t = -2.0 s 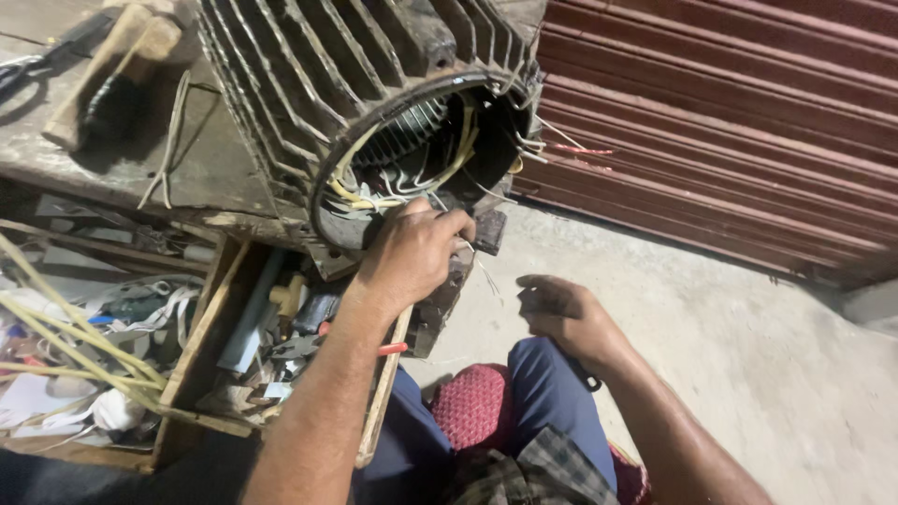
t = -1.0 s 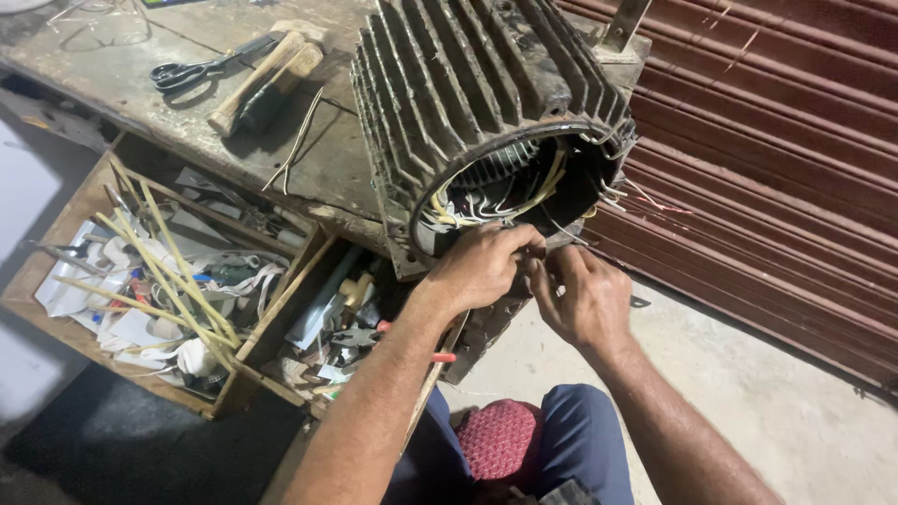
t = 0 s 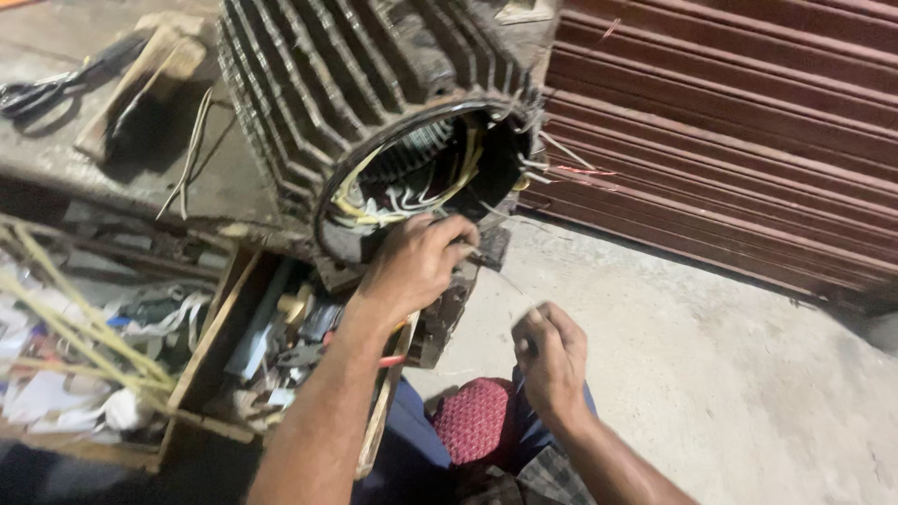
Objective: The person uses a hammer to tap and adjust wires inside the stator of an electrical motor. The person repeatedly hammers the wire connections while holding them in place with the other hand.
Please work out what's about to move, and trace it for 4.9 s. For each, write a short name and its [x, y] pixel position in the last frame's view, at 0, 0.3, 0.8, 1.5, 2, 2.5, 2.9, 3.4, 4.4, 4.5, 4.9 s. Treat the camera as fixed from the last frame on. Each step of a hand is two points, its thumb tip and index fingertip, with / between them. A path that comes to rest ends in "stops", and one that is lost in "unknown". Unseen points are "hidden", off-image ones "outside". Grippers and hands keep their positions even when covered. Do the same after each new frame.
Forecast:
dark flat hacksaw blade scraper: [530, 351] [478, 346] [538, 329] [510, 326] [489, 324] [581, 289] [538, 307] [487, 329] [633, 315] [650, 333] [526, 330]
thin sleeved copper lead wire: [488, 264] [474, 254] [491, 265] [481, 263] [468, 255] [472, 256] [481, 269] [471, 255] [480, 259] [488, 267] [479, 261]
right hand: [520, 304]/[514, 329] [487, 262]/[468, 288] [547, 285]/[530, 302] [497, 332]/[512, 351] [488, 254]/[475, 281] [477, 270]/[495, 261] [506, 322]/[510, 334] [490, 260]/[478, 280] [539, 312]/[546, 296] [570, 301]/[570, 276] [506, 284]/[494, 274]

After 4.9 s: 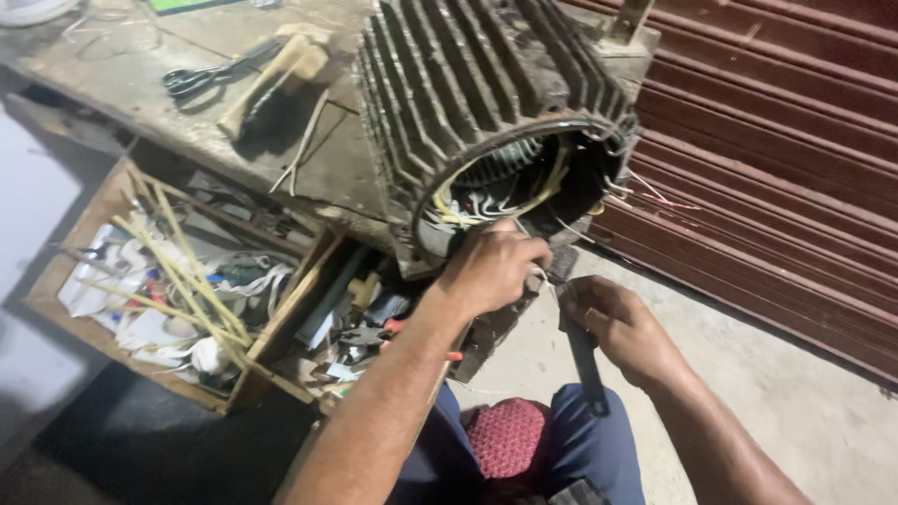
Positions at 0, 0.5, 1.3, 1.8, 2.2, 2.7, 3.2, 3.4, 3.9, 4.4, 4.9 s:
dark flat hacksaw blade scraper: [584, 358] [611, 370] [602, 396] [572, 353] [595, 340] [563, 345] [597, 352] [553, 316] [627, 343] [560, 312] [567, 332]
thin sleeved copper lead wire: [547, 281] [551, 278] [559, 293] [548, 272] [565, 284] [544, 266] [560, 272] [542, 262] [558, 274] [542, 274] [551, 283]
right hand: [571, 308]/[560, 297] [569, 312]/[558, 308] [582, 340]/[569, 336] [554, 298]/[562, 278] [588, 316]/[593, 304] [549, 288]/[550, 271] [589, 315]/[599, 286] [548, 283]/[561, 261] [618, 305]/[629, 297] [561, 287]/[568, 280] [565, 311]/[576, 281]

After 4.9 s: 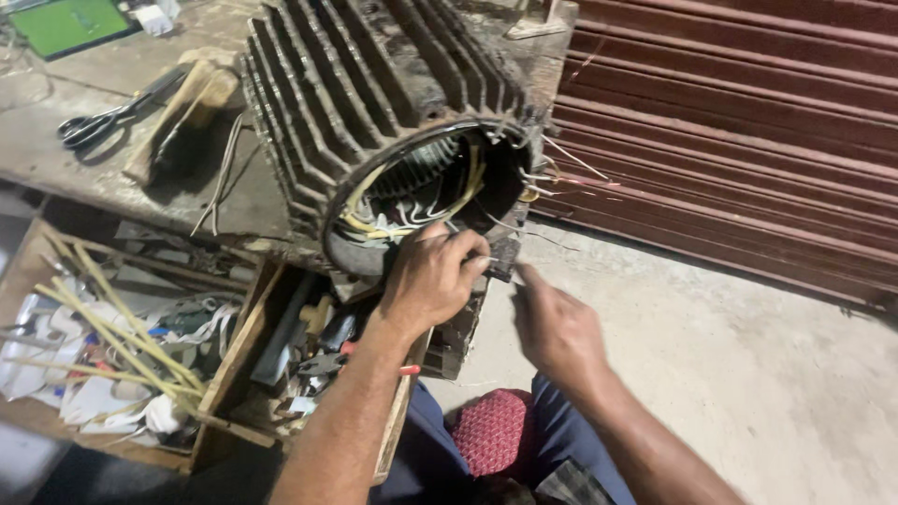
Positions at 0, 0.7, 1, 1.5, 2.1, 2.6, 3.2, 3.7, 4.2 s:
dark flat hacksaw blade scraper: [522, 320] [578, 337] [498, 317] [535, 294] [582, 264] [645, 285] [572, 298] [527, 318] [562, 392]
thin sleeved copper lead wire: [498, 274] [503, 271] [484, 279] [482, 267] [475, 263] [500, 284] [480, 276] [467, 275] [477, 281]
left hand: [482, 260]/[478, 254] [477, 264]/[475, 256] [473, 267]/[473, 256] [471, 266]/[474, 255] [464, 261]/[473, 251] [474, 267]/[475, 256] [461, 269]/[471, 261] stops
right hand: [517, 299]/[522, 267] [574, 299]/[572, 282] [491, 290]/[481, 281] [497, 267]/[494, 268] [480, 280]/[490, 267] [518, 299]/[545, 284] [572, 309]/[556, 290] [486, 271]/[470, 277] [531, 331]/[514, 335]

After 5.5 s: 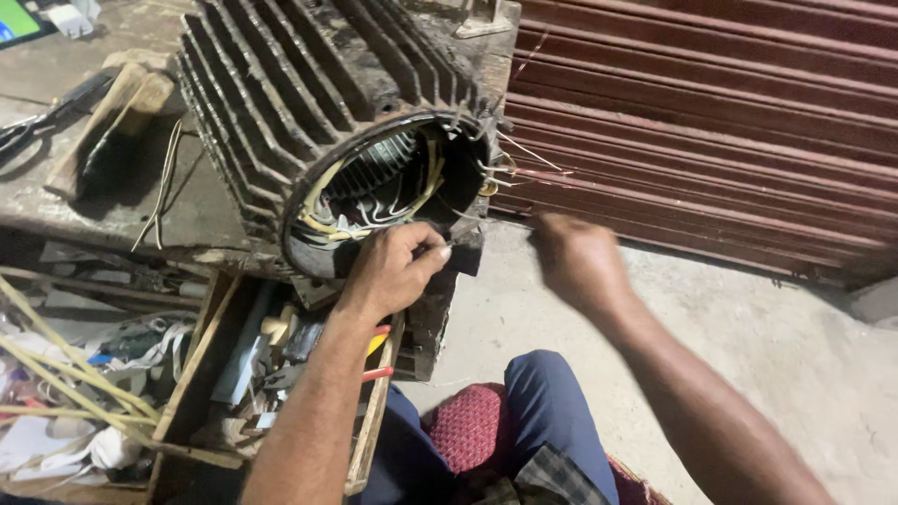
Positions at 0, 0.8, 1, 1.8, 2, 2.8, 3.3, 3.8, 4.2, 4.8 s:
dark flat hacksaw blade scraper: hidden [554, 367] hidden hidden hidden hidden hidden hidden hidden [479, 329]
thin sleeved copper lead wire: [455, 244] [450, 253] [453, 257] [442, 259] [454, 256] [446, 249] [472, 270] [476, 272] [451, 251] [459, 272]
left hand: [445, 249]/[442, 247] [445, 252]/[439, 246] [445, 254]/[447, 242] [426, 256]/[441, 245] [437, 257]/[447, 246] [423, 253]/[442, 242] [444, 259]/[447, 251] [443, 256]/[449, 250] [430, 254]/[447, 241] [435, 260]/[446, 254]
right hand: [527, 235]/[526, 222] [534, 311]/[532, 290] [498, 417]/[494, 404] [453, 256]/[446, 257] [464, 253]/[454, 264] [452, 272]/[458, 247] [483, 294]/[484, 317] [520, 280]/[513, 301] [472, 275]/[475, 255] [476, 288]/[465, 320]

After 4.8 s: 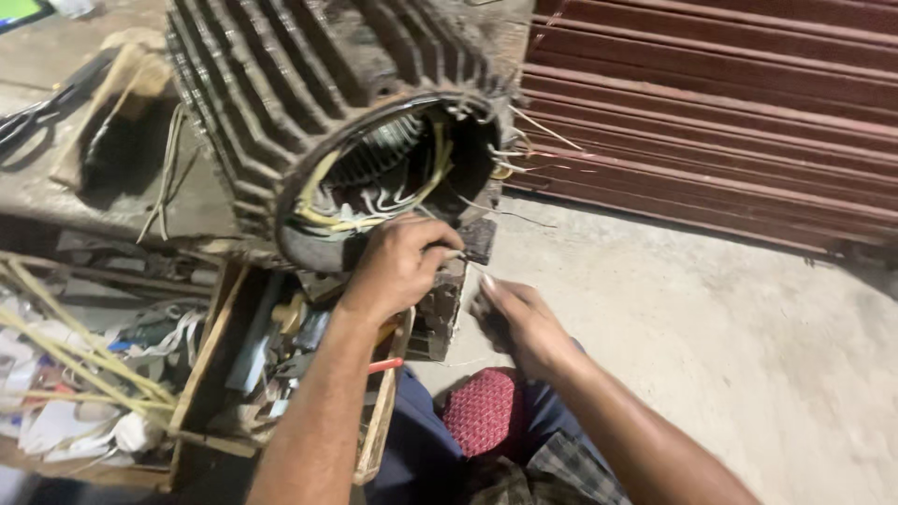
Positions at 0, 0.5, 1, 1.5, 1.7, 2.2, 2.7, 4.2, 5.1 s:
dark flat hacksaw blade scraper: [491, 320] [548, 298] [611, 274] [475, 271] [468, 264] [500, 298] [531, 330] [605, 296] [589, 277]
thin sleeved copper lead wire: [470, 261] [481, 264] [470, 265] [429, 265] [429, 258] [463, 273] [459, 250] [506, 245] [506, 245]
thin sleeved copper lead wire: [505, 213] [505, 213] [505, 213] [505, 213] [505, 213] [505, 213] [505, 213] [490, 202] [492, 223]
left hand: [444, 248]/[455, 242] [448, 252]/[449, 246] [452, 250]/[450, 243] [448, 244]/[452, 234] [444, 245]/[454, 233] [456, 249]/[452, 241] [440, 248]/[445, 236] [469, 215]/[475, 204] [465, 216]/[477, 207]
right hand: [488, 277]/[476, 309] [504, 285]/[527, 275] [508, 289]/[516, 272] [475, 280]/[477, 251] [471, 267]/[471, 238] [510, 277]/[508, 262] [461, 258]/[463, 246] [538, 248]/[533, 241] [535, 239]/[519, 231]

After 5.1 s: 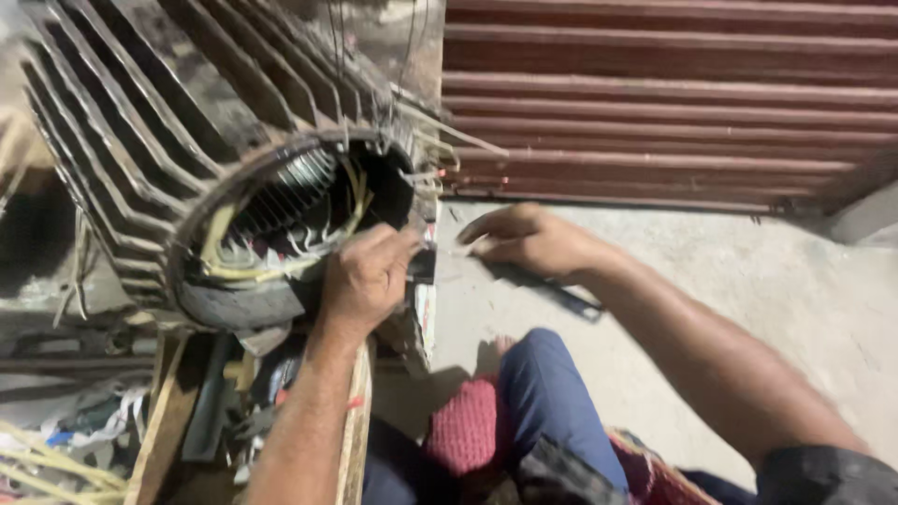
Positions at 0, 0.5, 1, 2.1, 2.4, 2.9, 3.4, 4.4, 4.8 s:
dark flat hacksaw blade scraper: [544, 285] [577, 296] hidden [519, 278] [519, 286] [525, 227] hidden hidden hidden
thin sleeved copper lead wire: [438, 245] [435, 235] [435, 228] [434, 249] [432, 253] [442, 244] [433, 247] [441, 265] [426, 250]
right hand: [485, 255]/[470, 248] [508, 256]/[503, 252] [450, 249]/[451, 239] [455, 249]/[444, 244] [456, 267]/[447, 266] [509, 233]/[505, 219] [449, 254]/[455, 229] [459, 274]/[479, 274] [429, 263]/[453, 244]

